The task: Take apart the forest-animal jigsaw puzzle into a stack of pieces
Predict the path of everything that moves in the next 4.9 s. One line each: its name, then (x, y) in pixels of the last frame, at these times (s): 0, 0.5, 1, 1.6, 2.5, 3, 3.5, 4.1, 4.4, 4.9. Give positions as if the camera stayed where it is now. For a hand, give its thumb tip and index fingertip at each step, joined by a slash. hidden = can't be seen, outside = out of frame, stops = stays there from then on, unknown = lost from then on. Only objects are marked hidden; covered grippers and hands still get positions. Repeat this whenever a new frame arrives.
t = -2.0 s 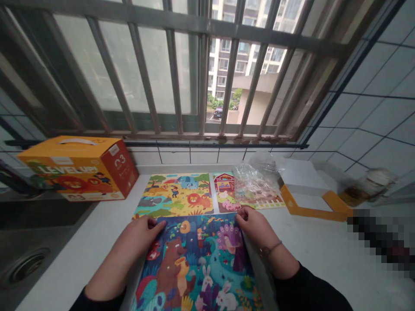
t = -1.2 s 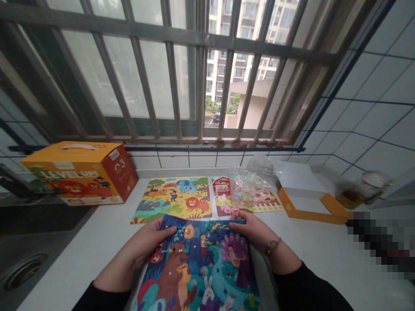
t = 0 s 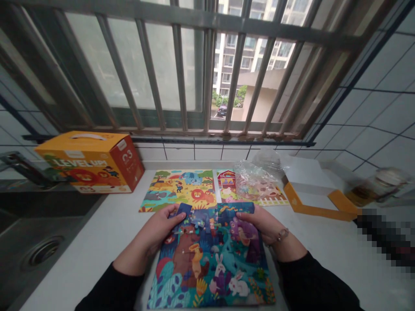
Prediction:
blue forest-animal jigsaw puzzle: (211, 257) (207, 263) (212, 272) (211, 273) (212, 272) (211, 272) (210, 274) (211, 279) stops
stack of jigsaw pieces: hidden (243, 214) (224, 215) (214, 218) (230, 207) (224, 210) (224, 208) (213, 215) (206, 207) (206, 215)
left hand: (190, 214)/(186, 212) (195, 214)/(193, 211) (200, 205)/(203, 205) (206, 205)/(206, 210) (199, 201)/(202, 209) (210, 211)/(209, 213) (205, 208)/(201, 208) (213, 216)/(211, 210) (203, 205)/(202, 204) (209, 212)/(210, 209)
right hand: (237, 217)/(232, 207) (241, 207)/(237, 199) (220, 210)/(221, 205) (210, 218)/(209, 210) (226, 199)/(225, 196) (221, 204)/(221, 200) (223, 203)/(221, 200) (212, 214)/(214, 210) (212, 222)/(215, 219) (221, 206)/(225, 210)

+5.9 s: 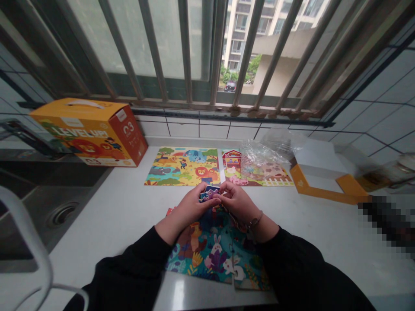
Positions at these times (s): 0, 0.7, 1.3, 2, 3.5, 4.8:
stack of jigsaw pieces: (209, 194) (215, 196) (209, 193) (212, 193) (206, 188) (203, 186)
left hand: (221, 198)/(211, 195) (225, 202)/(220, 196) (220, 198)/(215, 193) (221, 199)/(217, 195) (217, 191)/(212, 187) (209, 191)/(205, 183)
right hand: (212, 195)/(218, 195) (231, 175)/(231, 180) (224, 184)/(223, 183) (231, 177)/(231, 181) (222, 186)/(225, 184) (219, 207)/(214, 195)

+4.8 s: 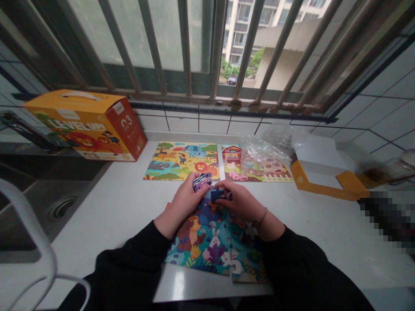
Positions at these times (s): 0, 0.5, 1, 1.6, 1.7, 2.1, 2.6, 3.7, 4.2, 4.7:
stack of jigsaw pieces: (202, 181) (207, 186) (201, 180) (206, 184) (206, 183) (212, 189) (217, 189) stops
left hand: (209, 186)/(204, 178) (216, 194)/(212, 181) (206, 183)/(199, 175) (211, 181)/(210, 178) (213, 185)/(210, 178) (215, 194)/(213, 184) (211, 189)/(210, 184) (203, 187)/(207, 174) (205, 188)/(213, 182) (204, 190)/(209, 188)
right hand: (218, 202)/(214, 190) (220, 188)/(220, 185) (218, 203)/(220, 195) (214, 197)/(211, 193) (215, 195)/(214, 185) (216, 195)/(216, 186) (216, 196)/(216, 192) (216, 199)/(216, 192) (216, 199)/(215, 191) (218, 197)/(215, 186)

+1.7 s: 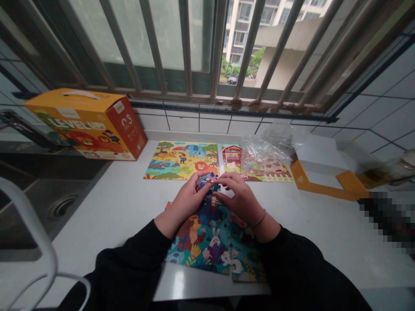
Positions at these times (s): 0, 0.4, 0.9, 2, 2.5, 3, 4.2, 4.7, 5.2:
stack of jigsaw pieces: (207, 182) (213, 188) (217, 188) (218, 191) (218, 189) (219, 189) (220, 185) (220, 187) (212, 197)
left hand: (213, 184)/(210, 177) (215, 194)/(214, 184) (212, 189)/(210, 183) (204, 186)/(207, 174) (205, 188)/(213, 181) (204, 190)/(209, 187) (210, 197)/(207, 189) (203, 185)/(203, 183) (202, 185)/(203, 183)
right hand: (215, 194)/(214, 185) (216, 195)/(216, 186) (216, 196)/(217, 191) (217, 199)/(216, 192) (216, 198)/(216, 190) (218, 197)/(215, 186) (218, 191)/(218, 184) (216, 195)/(215, 188) (212, 204)/(209, 199)

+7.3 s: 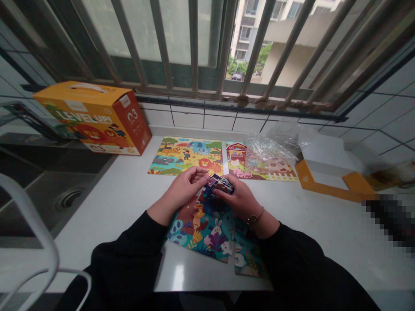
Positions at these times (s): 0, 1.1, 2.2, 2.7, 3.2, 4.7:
stack of jigsaw pieces: (222, 183) (231, 177) (230, 176) (230, 179) (232, 177) (236, 177)
left hand: (210, 179)/(208, 175) (212, 178)/(205, 183) (216, 183)/(212, 179) (217, 188)/(215, 186) (212, 175)/(210, 181) (221, 202)/(214, 182)
right hand: (214, 191)/(217, 185) (227, 179)/(223, 177) (228, 178)/(225, 174) (230, 178)/(224, 179) (227, 178)/(226, 174) (227, 180)/(233, 174)

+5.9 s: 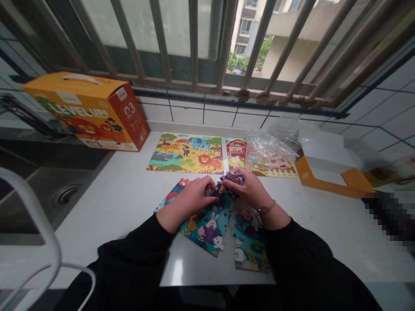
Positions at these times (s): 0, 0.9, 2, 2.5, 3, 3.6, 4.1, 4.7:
blue forest-animal jigsaw puzzle: (208, 224) (207, 216) (207, 220) (207, 212) stops
stack of jigsaw pieces: (233, 180) (232, 183) (235, 183) (235, 183) (239, 178) (237, 178) (220, 182) (245, 173)
left hand: (215, 199)/(212, 191) (218, 193)/(218, 180) (214, 203)/(217, 198) (214, 196)/(219, 183) (216, 192)/(217, 192) (217, 186)/(216, 182) (207, 168)/(212, 170) (236, 214)/(229, 198)
right hand: (224, 182)/(229, 179) (227, 173)/(224, 179) (229, 172)/(226, 176) (229, 172)/(226, 175) (245, 162)/(237, 170) (237, 165)/(233, 168) (212, 179)/(215, 181) (250, 157)/(247, 161)

